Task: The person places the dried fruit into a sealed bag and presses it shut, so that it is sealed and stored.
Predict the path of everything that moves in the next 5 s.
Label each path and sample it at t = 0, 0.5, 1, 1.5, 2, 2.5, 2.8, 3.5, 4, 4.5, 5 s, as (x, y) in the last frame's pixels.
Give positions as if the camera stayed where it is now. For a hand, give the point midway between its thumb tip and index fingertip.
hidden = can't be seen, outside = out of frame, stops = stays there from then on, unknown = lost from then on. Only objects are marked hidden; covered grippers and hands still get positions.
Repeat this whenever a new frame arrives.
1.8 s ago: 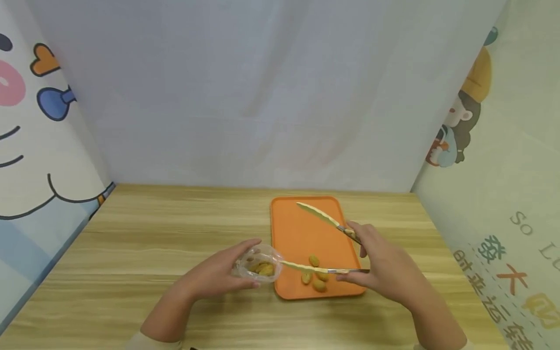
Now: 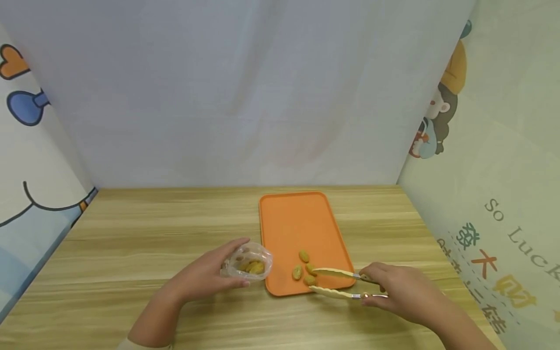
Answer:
yellow-tipped metal tongs: (357, 286) (363, 291) (363, 290) (364, 289) (361, 279) (342, 273) (329, 270) (313, 267) (307, 267) (319, 257) (343, 257)
clear zip bag: (248, 262) (253, 272) stops
yellow dried fruit: (256, 267) (262, 276) (262, 276) (261, 275) (261, 277) (261, 278) (261, 279) hidden hidden hidden hidden
yellow dried fruit: (310, 281) (310, 281) (316, 287) (315, 285) (308, 271) (286, 266) (272, 266) (259, 266) (254, 272) stops
left hand: (249, 255) (254, 262) (253, 263) stops
right hand: (353, 284) (359, 289) (359, 288) (359, 289) (356, 280) (338, 274) (325, 270) (309, 267) (303, 267) (316, 258) (340, 259)

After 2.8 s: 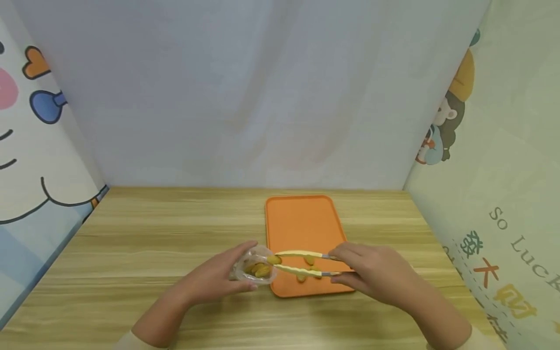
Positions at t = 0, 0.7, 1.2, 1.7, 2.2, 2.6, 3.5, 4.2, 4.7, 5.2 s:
yellow-tipped metal tongs: (326, 264) (311, 261) (306, 261) (318, 252) (342, 254) (356, 264) (358, 280) (359, 276) (357, 273) (355, 271)
yellow dried fruit: (274, 260) (262, 259) (257, 265) (260, 266) (260, 265) (260, 266) hidden hidden hidden hidden
yellow dried fruit: (317, 273) (317, 273) (317, 273) (317, 273) (317, 273) (317, 273) (315, 273) (314, 266) (311, 260) (309, 256)
right hand: (322, 265) (308, 261) (302, 261) (316, 253) (338, 256) (350, 264) (354, 279) (354, 276) (352, 273) (350, 270)

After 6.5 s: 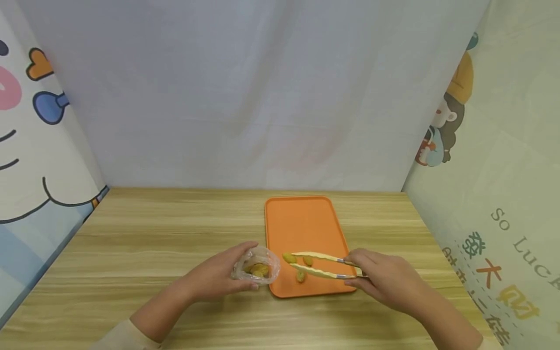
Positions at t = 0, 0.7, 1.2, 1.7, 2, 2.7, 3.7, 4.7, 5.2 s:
yellow-tipped metal tongs: (341, 268) (325, 271) (322, 273) (332, 268) (345, 263) (358, 269) (356, 283) (350, 284) (348, 284)
clear zip bag: (256, 266) (259, 272) (263, 276) (264, 276) (264, 276) hidden hidden (262, 271) (262, 271)
yellow dried fruit: (290, 259) (272, 265) (271, 276) (271, 279) (272, 282) hidden hidden (270, 278) (270, 279)
left hand: (257, 257) (260, 263) (263, 267) stops
right hand: (337, 269) (322, 271) (319, 273) (328, 267) (341, 264) (352, 267) (351, 281) (347, 282) (345, 281)

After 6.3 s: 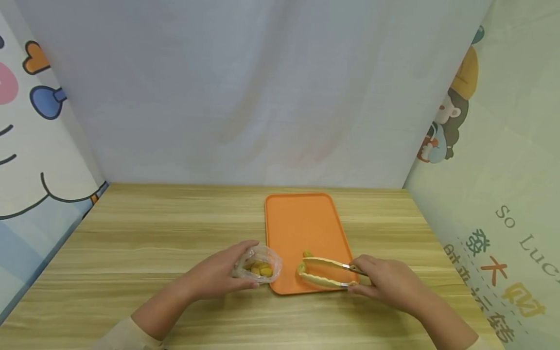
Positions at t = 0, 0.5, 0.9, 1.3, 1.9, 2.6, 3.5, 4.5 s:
yellow-tipped metal tongs: (346, 276) (345, 272) (342, 269) (335, 267) (324, 265) (322, 266) (325, 267) (360, 261)
yellow dried fruit: (301, 267) (299, 261) (295, 258) (286, 256) (274, 256) (272, 261) (271, 273) (272, 272)
right hand: (343, 274) (343, 271) (340, 268) (333, 265) (322, 264) (320, 266) (323, 265) (360, 268)

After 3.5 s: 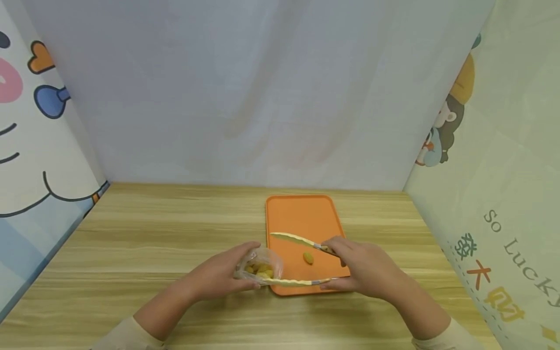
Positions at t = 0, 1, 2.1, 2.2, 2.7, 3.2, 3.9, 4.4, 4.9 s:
yellow-tipped metal tongs: (318, 264) (352, 260) (353, 269) (352, 269) (349, 266) (346, 262) (346, 258) (350, 260) (347, 266)
clear zip bag: (259, 266) (260, 267) (261, 266) (261, 266) (260, 263) (259, 260) hidden hidden (269, 276)
yellow dried fruit: (308, 258) (308, 258) (308, 258) (308, 258) (308, 258) (305, 249) (305, 243) (306, 244) (299, 253)
right hand: (315, 263) (352, 267) (356, 273) (355, 273) (350, 268) (347, 264) (350, 263) (354, 265) (353, 271)

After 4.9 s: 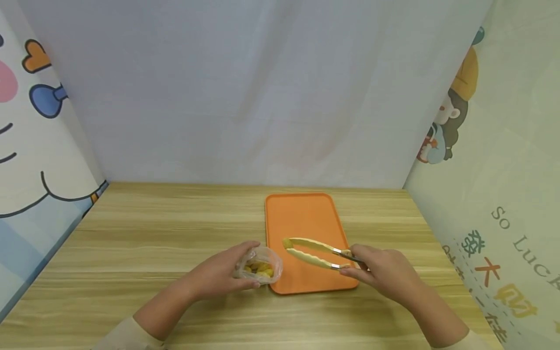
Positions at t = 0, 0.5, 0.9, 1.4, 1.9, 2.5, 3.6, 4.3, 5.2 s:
yellow-tipped metal tongs: (337, 260) (324, 262) (319, 265) (315, 266) (324, 262) (369, 246) (391, 256) (381, 253) (380, 246)
clear zip bag: (259, 265) (258, 266) (258, 266) (258, 265) (260, 266) (262, 267) (262, 266) (250, 243) (247, 235)
yellow dried fruit: (287, 243) (273, 250) (267, 256) (264, 259) (265, 266) hidden hidden hidden hidden
left hand: (258, 257) (258, 257) (259, 257) (259, 258) (259, 258) (260, 258) (261, 257) (249, 234) (246, 224)
right hand: (343, 265) (330, 267) (324, 268) (319, 269) (326, 267) (362, 251) (386, 256) (377, 249) (293, 217)

